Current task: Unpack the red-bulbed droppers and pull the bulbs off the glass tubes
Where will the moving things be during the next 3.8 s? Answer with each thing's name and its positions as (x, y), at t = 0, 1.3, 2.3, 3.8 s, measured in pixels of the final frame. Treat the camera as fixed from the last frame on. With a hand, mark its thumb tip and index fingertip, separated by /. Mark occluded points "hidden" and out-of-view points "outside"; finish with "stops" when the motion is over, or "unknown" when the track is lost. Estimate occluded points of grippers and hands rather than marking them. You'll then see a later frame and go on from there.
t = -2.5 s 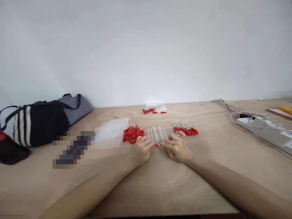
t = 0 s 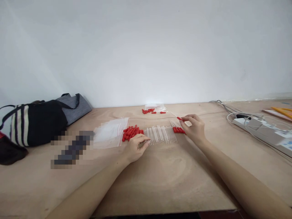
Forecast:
red rubber bulb: (180, 119) (153, 146) (133, 129) hidden
clear glass tube: (186, 121) (159, 145) (169, 131) hidden
left hand: (149, 142)/(151, 140) (152, 144)/(150, 147) (133, 131)/(135, 129) (146, 144)/(147, 144)
right hand: (182, 122)/(180, 121) (161, 143)/(159, 146) (170, 129)/(167, 131) (190, 126)/(191, 129)

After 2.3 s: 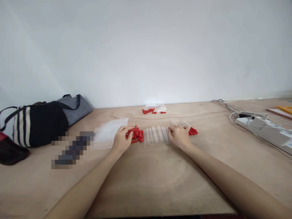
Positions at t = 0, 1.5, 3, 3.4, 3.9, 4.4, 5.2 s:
red rubber bulb: (194, 131) (194, 131) (154, 148) (145, 140) (132, 131) hidden hidden
clear glass tube: (187, 124) (188, 124) (159, 146) (169, 136) (169, 132) (165, 132) hidden
left hand: (133, 132)/(135, 129) (145, 144)/(147, 145) (152, 147)/(151, 150) (143, 139)/(146, 139) (136, 133)/(136, 130) (158, 170)/(163, 149) (158, 170)/(163, 150)
right hand: (170, 130)/(168, 131) (191, 126)/(192, 129) (160, 147)/(159, 149) (173, 139)/(168, 136) (173, 134)/(166, 131) (166, 135)/(163, 133) (191, 127)/(190, 126)

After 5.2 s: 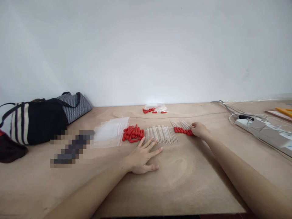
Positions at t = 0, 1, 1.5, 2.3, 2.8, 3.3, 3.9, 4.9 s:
red rubber bulb: (193, 131) (154, 144) (156, 145) (149, 137) (130, 134) hidden hidden hidden
clear glass tube: (188, 125) (160, 144) (162, 144) (172, 129) (173, 128) (169, 131) hidden hidden
red rubber bulb: hidden hidden hidden hidden hidden hidden (190, 132) (152, 142)
clear glass tube: hidden hidden hidden hidden hidden hidden (186, 125) (160, 141)
left hand: (159, 169)/(164, 149) (152, 144)/(156, 144) (152, 143)/(156, 145) (145, 138)/(148, 137) (129, 136)/(130, 136) (147, 146)/(149, 143) (158, 161)/(163, 145) (153, 144)/(153, 143)
right hand: (191, 127)/(190, 126) (164, 146)/(161, 146) (163, 144)/(159, 143) (175, 133)/(170, 129) (176, 133)/(170, 131) (172, 134)/(168, 132) (189, 129)/(189, 130) (164, 140)/(162, 139)

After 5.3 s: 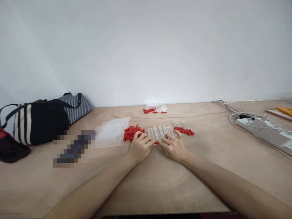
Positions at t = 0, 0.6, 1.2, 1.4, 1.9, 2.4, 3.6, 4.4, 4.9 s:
red rubber bulb: (156, 144) (158, 145) (128, 125) (125, 129) (122, 133) (119, 137) stops
clear glass tube: (162, 143) (162, 144) (174, 128) (173, 130) (169, 131) hidden hidden hidden hidden
red rubber bulb: (192, 132) (192, 132) (192, 132) (192, 132) (192, 132) (190, 126) (154, 142) (157, 145) (127, 127)
clear glass tube: (185, 125) (185, 125) (185, 125) (185, 125) (185, 125) (186, 123) (160, 142) (162, 144) (175, 131)
left hand: (155, 143)/(156, 143) (153, 144)/(155, 146) (127, 128)/(129, 122) (125, 130)/(124, 127) (134, 131)/(134, 131) (154, 155)/(158, 152) (154, 142)/(157, 141) (150, 142)/(153, 145) (129, 130)/(130, 127)
right hand: (162, 142)/(159, 143) (165, 144)/(161, 146) (176, 132)/(170, 128) (176, 132)/(171, 133) (171, 133)/(167, 133) (186, 126)/(186, 125) (163, 144)/(162, 143) (168, 143)/(163, 144) (176, 133)/(172, 131)

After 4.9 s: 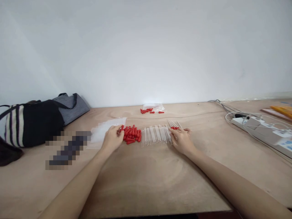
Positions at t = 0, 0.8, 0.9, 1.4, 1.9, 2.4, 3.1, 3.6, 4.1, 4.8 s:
clear glass tube: (170, 131) (166, 128) (165, 128) hidden hidden hidden hidden hidden hidden hidden
red rubber bulb: (185, 133) (185, 133) (185, 133) (185, 132) (178, 126) (149, 145) (153, 145) (142, 142) (116, 130) hidden
clear glass tube: (179, 125) (179, 125) (179, 125) (180, 124) (177, 114) (160, 144) (159, 144) (167, 141) (171, 129) hidden
left hand: (125, 131)/(126, 128) (147, 150)/(148, 149) (151, 154)/(152, 152) (150, 152)/(151, 153) (149, 151)/(151, 151) (151, 146)/(152, 142) (152, 144)/(153, 145) (144, 142)/(145, 144) (119, 132)/(118, 129) (148, 148)/(150, 146)
right hand: (172, 134)/(168, 132) (167, 130)/(166, 127) (166, 130)/(166, 127) (182, 128)/(183, 129) (176, 122)/(174, 121) (157, 146)/(157, 145) (162, 144)/(157, 144) (169, 141)/(164, 142) (175, 132)/(170, 133) (179, 125)/(178, 124)

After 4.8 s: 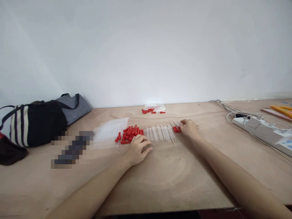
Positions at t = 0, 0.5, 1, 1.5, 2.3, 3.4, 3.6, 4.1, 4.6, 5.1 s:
red rubber bulb: (182, 126) (172, 132) (159, 140) (153, 143) (157, 146) (121, 131) (126, 132) hidden hidden hidden
clear glass tube: (177, 123) (174, 129) (169, 137) (162, 143) (162, 145) (166, 127) (161, 126) hidden hidden hidden
red rubber bulb: hidden hidden (182, 130) (182, 130) (182, 130) (182, 130) (182, 130) (172, 134) (163, 137) (153, 141)
clear glass tube: hidden hidden (176, 124) (176, 124) (176, 124) (176, 124) (176, 124) (175, 122) (178, 123) (162, 141)
left hand: (151, 147)/(152, 145) (151, 148)/(153, 147) (154, 146)/(155, 139) (152, 143)/(154, 142) (151, 145)/(152, 148) (124, 130)/(123, 129) (131, 131)/(130, 128) (141, 138)/(143, 137) (150, 143)/(153, 144) (154, 143)/(154, 141)

